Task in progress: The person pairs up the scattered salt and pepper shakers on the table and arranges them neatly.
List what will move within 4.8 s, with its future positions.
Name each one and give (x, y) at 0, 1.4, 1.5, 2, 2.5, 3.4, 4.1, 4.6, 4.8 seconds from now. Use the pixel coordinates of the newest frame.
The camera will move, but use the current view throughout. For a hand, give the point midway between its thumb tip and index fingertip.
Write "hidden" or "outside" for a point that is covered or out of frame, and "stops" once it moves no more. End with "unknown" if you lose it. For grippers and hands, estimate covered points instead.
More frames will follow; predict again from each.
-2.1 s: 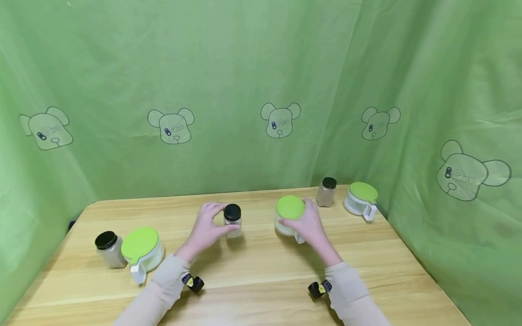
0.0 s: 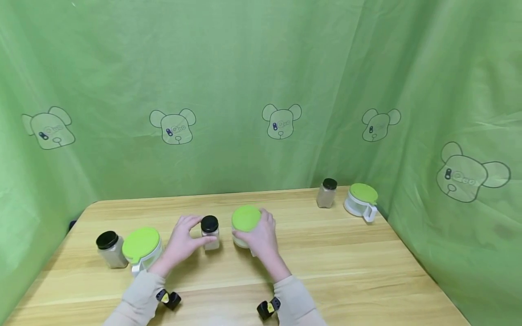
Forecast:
seasoning pot with green lid: (246, 226) (235, 233) stops
right hand: (260, 219) (249, 226) (249, 226) (247, 227) (246, 228) (246, 229) (248, 220) (258, 210) (262, 210)

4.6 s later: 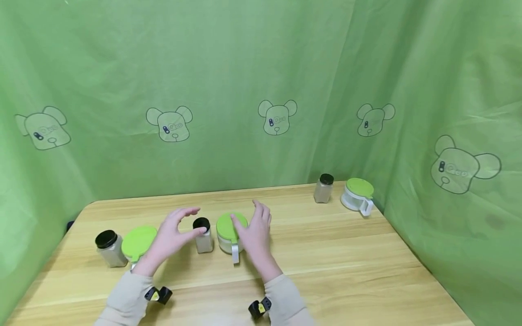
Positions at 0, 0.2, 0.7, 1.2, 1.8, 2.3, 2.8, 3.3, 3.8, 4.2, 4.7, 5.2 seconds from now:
left hand: (216, 217) (217, 216) (224, 219) (241, 219) (265, 218) (283, 212) (299, 202) (313, 193) (322, 188) (325, 186) (329, 184) (332, 185)
right hand: (256, 206) (260, 206) (270, 208) (286, 207) (307, 204) (325, 205) (346, 202) (362, 197) (371, 191) stops

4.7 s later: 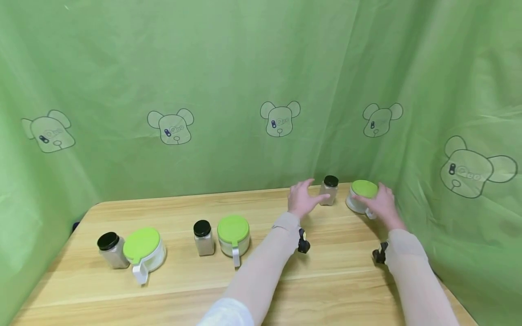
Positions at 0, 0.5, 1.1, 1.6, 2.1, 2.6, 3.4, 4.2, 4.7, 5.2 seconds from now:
glass shaker with black lid: (329, 190) (329, 190) (329, 190) (329, 190) (329, 191) (329, 193) (325, 196) (321, 198) (320, 204) (319, 209)
seasoning pot with green lid: (362, 197) (363, 197) (362, 196) (362, 196) (362, 196) (363, 197) (364, 195) (360, 199) (354, 203) (349, 206)
left hand: (333, 186) (336, 187) (341, 186) (341, 186) (341, 186) (341, 189) (338, 190) (335, 193) (334, 198) (334, 204)
right hand: (378, 188) (377, 189) (376, 191) (376, 191) (376, 192) (376, 191) (377, 189) (373, 193) (366, 196) (361, 199)

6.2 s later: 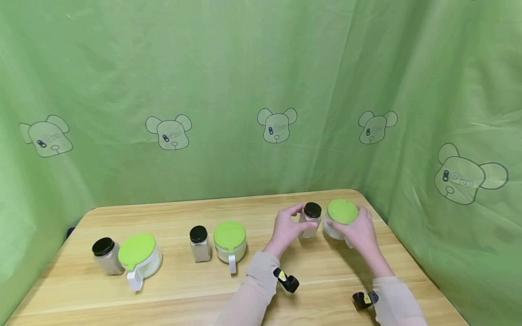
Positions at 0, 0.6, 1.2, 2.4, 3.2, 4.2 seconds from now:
glass shaker with black lid: (310, 219) (304, 225) (299, 229) (293, 234) stops
seasoning pot with green lid: (340, 219) (337, 223) (332, 230) (322, 235) (318, 236) (317, 236)
left hand: (325, 214) (319, 218) (314, 222) (307, 226) (305, 230) (304, 231)
right hand: (354, 212) (351, 217) (345, 224) (337, 229) (333, 230) (331, 231)

